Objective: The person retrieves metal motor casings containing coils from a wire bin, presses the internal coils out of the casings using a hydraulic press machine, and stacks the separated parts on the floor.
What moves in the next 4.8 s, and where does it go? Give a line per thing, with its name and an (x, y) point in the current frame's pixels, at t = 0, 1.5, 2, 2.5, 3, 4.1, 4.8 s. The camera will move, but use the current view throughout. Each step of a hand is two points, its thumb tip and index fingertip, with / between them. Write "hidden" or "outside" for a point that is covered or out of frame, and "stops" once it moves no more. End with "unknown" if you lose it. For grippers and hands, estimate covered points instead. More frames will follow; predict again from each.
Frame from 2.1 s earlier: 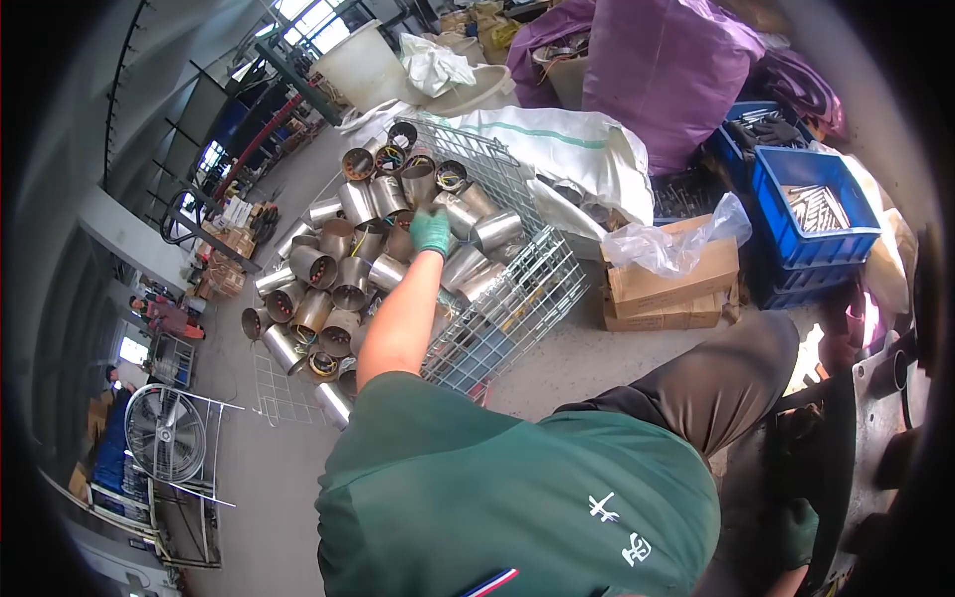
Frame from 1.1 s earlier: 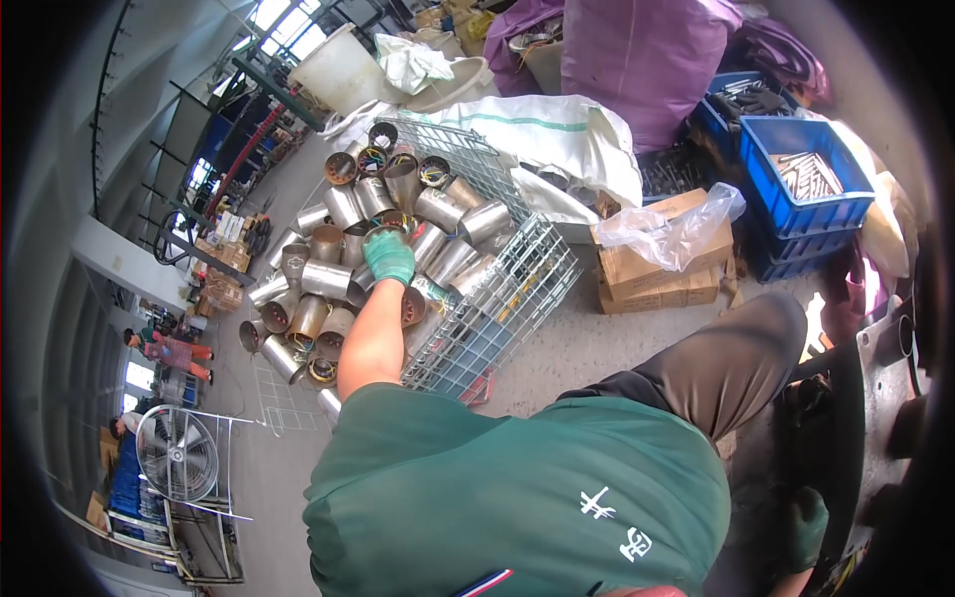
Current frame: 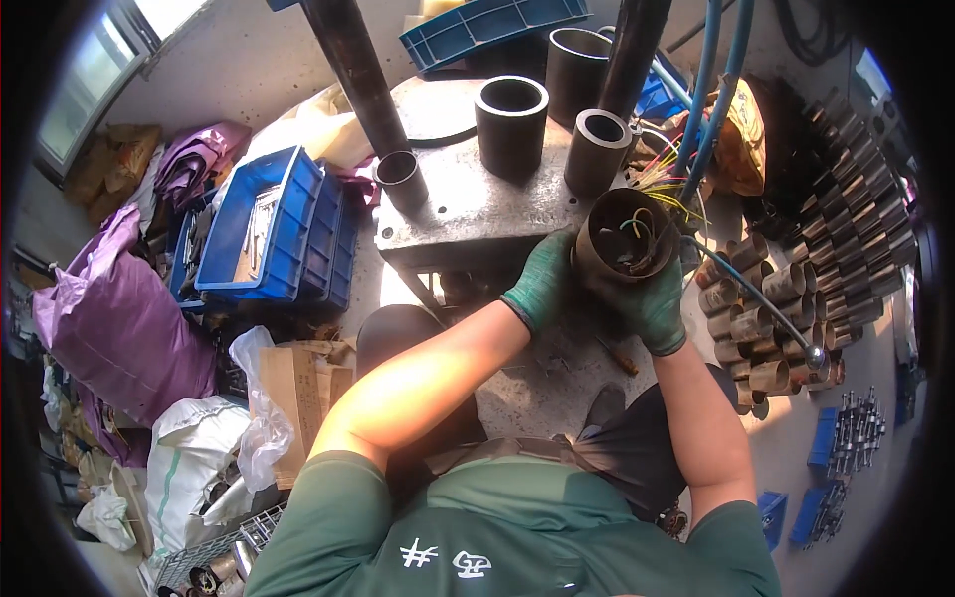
steel motor casing: (624, 239) (618, 263) (594, 237) (594, 153) (553, 82) (514, 69) (514, 69)
copper stator coil with wires: (627, 242) (612, 265) hidden hidden hidden hidden hidden
press control lever with knob: (754, 291) (754, 291) (754, 291) (754, 291) (754, 291) (754, 291) (758, 259)
left hand: (577, 225)/(605, 222) (594, 263)/(591, 253) (519, 202)/(540, 207) (513, 180)/(544, 187) (588, 200)/(608, 207) (579, 207)/(594, 206) (608, 169)/(564, 122)
right hand: (589, 283)/(639, 209) (585, 291)/(646, 225) (608, 293)/(654, 201) (622, 182)/(659, 129) (569, 51)/(582, 19) (651, 165)/(642, 121) (816, 251)/(819, 244)

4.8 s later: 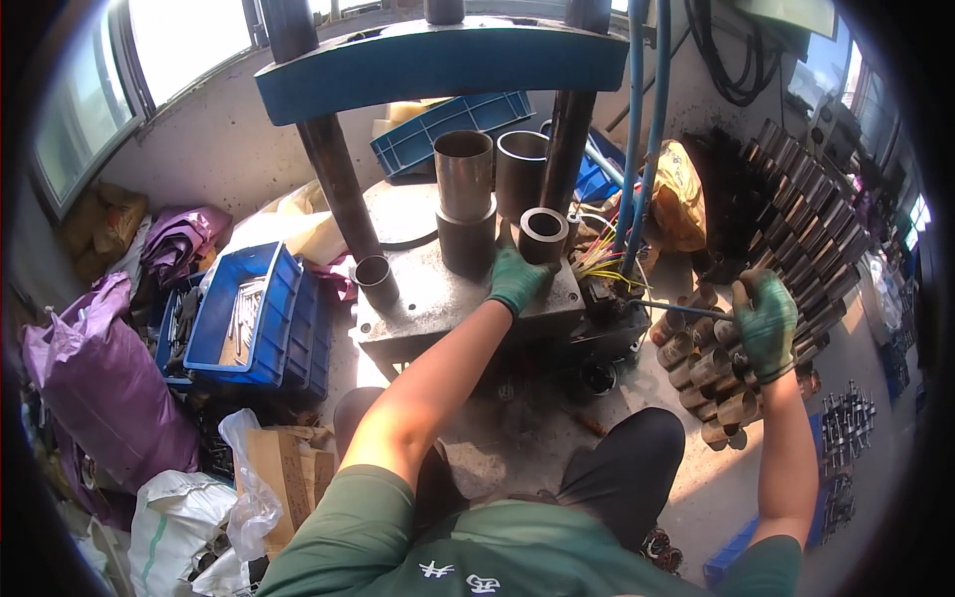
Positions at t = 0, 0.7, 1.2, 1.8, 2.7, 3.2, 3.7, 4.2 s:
thick-walled steel pusher sleeve: (542, 237) (509, 306) (464, 131) (479, 100) (483, 123) (483, 123) (483, 123) (488, 130)
small thin-walled steel tube: (376, 282) (376, 282) (376, 282) (376, 282) (368, 278) (395, 178) (455, 76) (458, 76)
press control lever with knob: (689, 309) (689, 271) (693, 274) (691, 281) (681, 324) (683, 341) (672, 352) (672, 358)
left hand: (552, 257)/(512, 220) (509, 315)/(485, 278) (454, 145)/(433, 109) (483, 97)/(457, 84) (381, 271)/(339, 262) (431, 183)/(386, 157) (480, 96)/(434, 82) (482, 102)/(432, 89)
right hand: (741, 287)/(744, 280) (726, 200)/(726, 199) (708, 205)/(717, 204) (711, 202)/(723, 209) (711, 353)/(704, 340) (704, 404)/(706, 399) (688, 425)/(694, 425) (685, 427)/(692, 428)

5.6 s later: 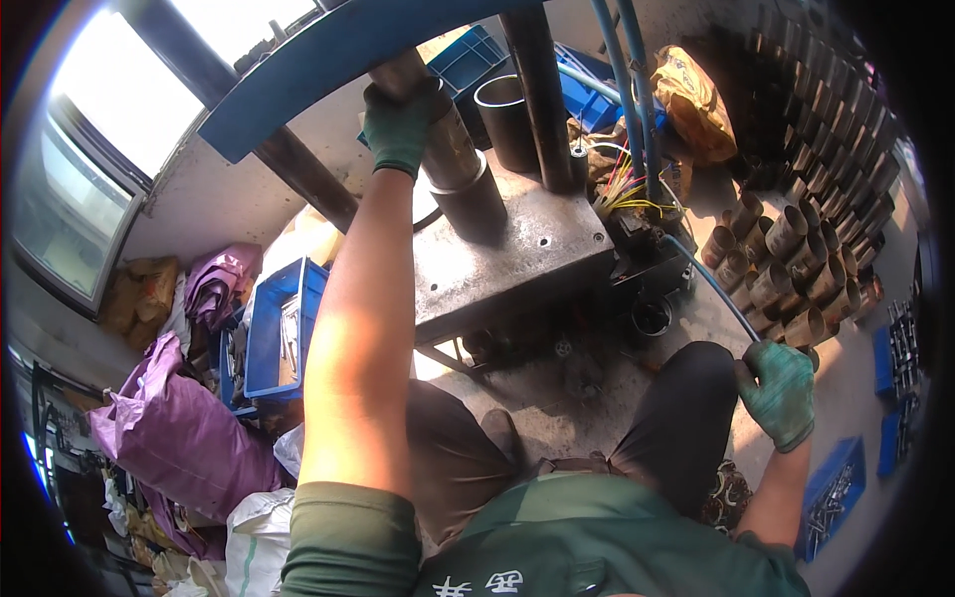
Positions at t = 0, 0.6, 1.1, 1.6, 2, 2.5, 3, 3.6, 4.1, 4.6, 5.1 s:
small thin-walled steel tube: (398, 73) (406, 88) (411, 97) (409, 107) (410, 111) hidden hidden hidden hidden hidden hidden
press control lever with knob: (716, 291) (715, 288) (716, 286) (717, 287) (711, 222) (716, 280) (714, 271) (715, 272) (708, 271) (716, 272) (691, 198)
left hand: (442, 84)/(389, 90) (447, 98)/(403, 100) (448, 103)/(400, 103) (448, 102)/(394, 92) (454, 100)/(403, 92) (452, 101)/(401, 92) (447, 103)/(419, 103) (450, 104)/(423, 100) (444, 106)/(421, 100) (454, 102)/(430, 96) (459, 110)/(439, 100)
right hand: (740, 364)/(754, 371) (741, 365)/(754, 368) (744, 363)/(754, 368) (743, 373)/(745, 361) (757, 152)/(752, 134) (753, 373)/(751, 363) (757, 349)/(750, 336) (755, 347)/(747, 335) (750, 349)/(742, 335) (759, 344)/(751, 332) (706, 62)/(706, 56)

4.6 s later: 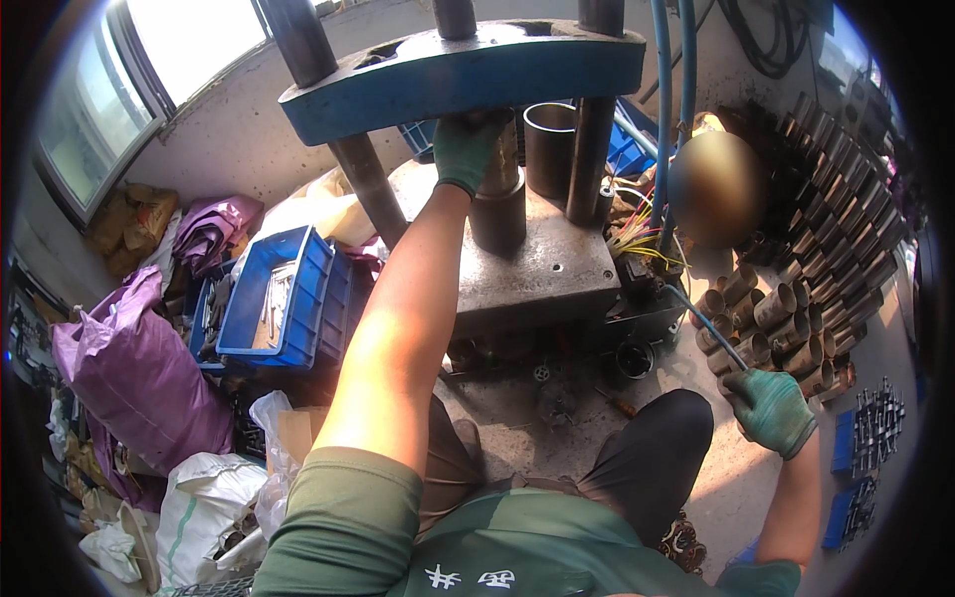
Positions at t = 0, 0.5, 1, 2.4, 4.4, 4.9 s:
steel motor casing: (501, 160) (501, 160) (501, 160) (501, 160) (497, 145) (556, 174)
press control lever with knob: (709, 327) (703, 256) (699, 255) (732, 258) (712, 322) (712, 322)
left hand: (511, 114)/(487, 101) (512, 123)/(494, 107) (496, 120)/(480, 90) (512, 110)/(497, 113) (525, 237)/(512, 225) (536, 224)/(530, 207)
right hand: (738, 397)/(732, 386) (747, 142)/(747, 135) (720, 126)/(737, 113) (753, 175)/(759, 166) (477, 125)/(512, 83) (609, 152)/(597, 147)

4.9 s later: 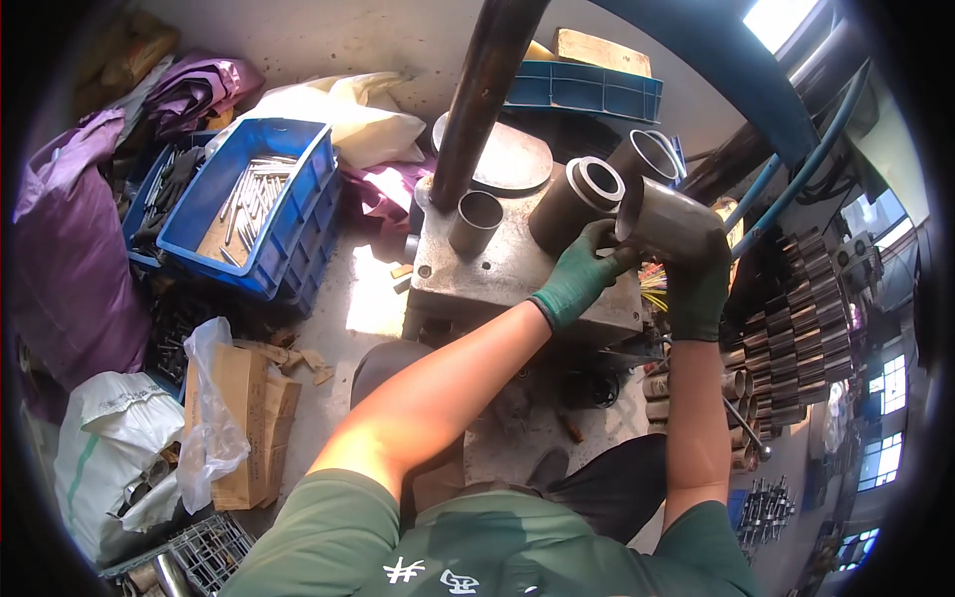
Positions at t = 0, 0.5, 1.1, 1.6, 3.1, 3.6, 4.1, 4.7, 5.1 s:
steel motor casing: (668, 221) (628, 283) (606, 302) (604, 298) hidden hidden hidden hidden hidden
copper stator coil with wires: hidden hidden hidden hidden hidden hidden hidden (559, 239) (527, 256)
thick-walled steel pusher sleeve: (597, 182) (597, 182) (597, 182) (597, 182) (597, 182) (597, 182) (618, 213) (573, 249) (555, 266)
wide dark steel support cylinder: (569, 210) (569, 210) (569, 210) (569, 210) (569, 210) (569, 210) (585, 223) (607, 269) (608, 279)
left hand: (632, 256)/(617, 230) (600, 261)/(593, 261) (583, 270)/(615, 295) (605, 273)/(608, 280) (469, 191)/(453, 161) (539, 227)/(528, 214) (539, 208)/(527, 195) (563, 239)/(556, 205) (538, 255)/(523, 227)
right hand: (720, 231)/(701, 214) (655, 331)/(663, 295) (629, 345)/(641, 310) (629, 344)/(638, 317) (602, 336)/(600, 316) (613, 253)/(626, 217) (602, 224)/(622, 189) (647, 279)/(657, 260) (644, 291)/(635, 278)

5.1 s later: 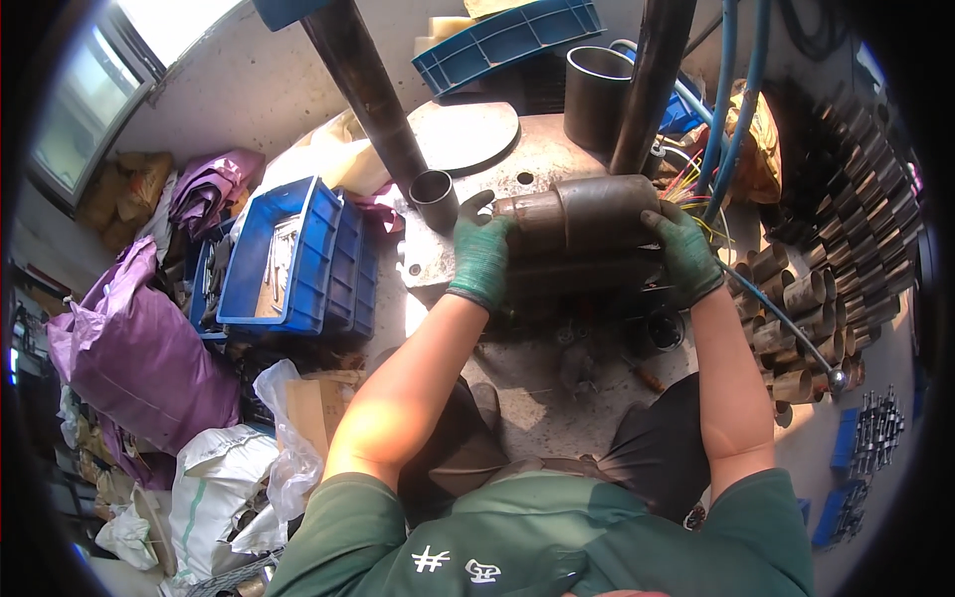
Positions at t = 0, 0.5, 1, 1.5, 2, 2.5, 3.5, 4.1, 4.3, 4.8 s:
copper stator coil with wires: (504, 222) (430, 247) (431, 249) (527, 221) (533, 229) (540, 202) (534, 239) (573, 274) (591, 302) (583, 301)
thick-walled steel pusher sleeve: (539, 221) (480, 243) (488, 243) (587, 222) (590, 227) (602, 210) (631, 206) stops
wide dark steel support cylinder: (609, 213) (593, 203) (547, 144) stops
left hand: (510, 218)/(492, 196) (415, 220)/(417, 215) (431, 220)/(430, 214) (535, 224)/(515, 186) (536, 220)/(523, 198) (554, 217)/(537, 172) (491, 210)/(525, 190) (532, 250)/(567, 215) (572, 302)/(596, 253) (523, 231)/(524, 175)
right hand: (644, 213)/(636, 202) (616, 199)/(621, 189) (580, 214)/(580, 189) (627, 223)/(610, 214) (627, 225)/(615, 220) (645, 210)/(631, 209) (644, 228)/(648, 196) (617, 267)/(577, 291) (620, 258)/(574, 297) (614, 299)/(582, 288)

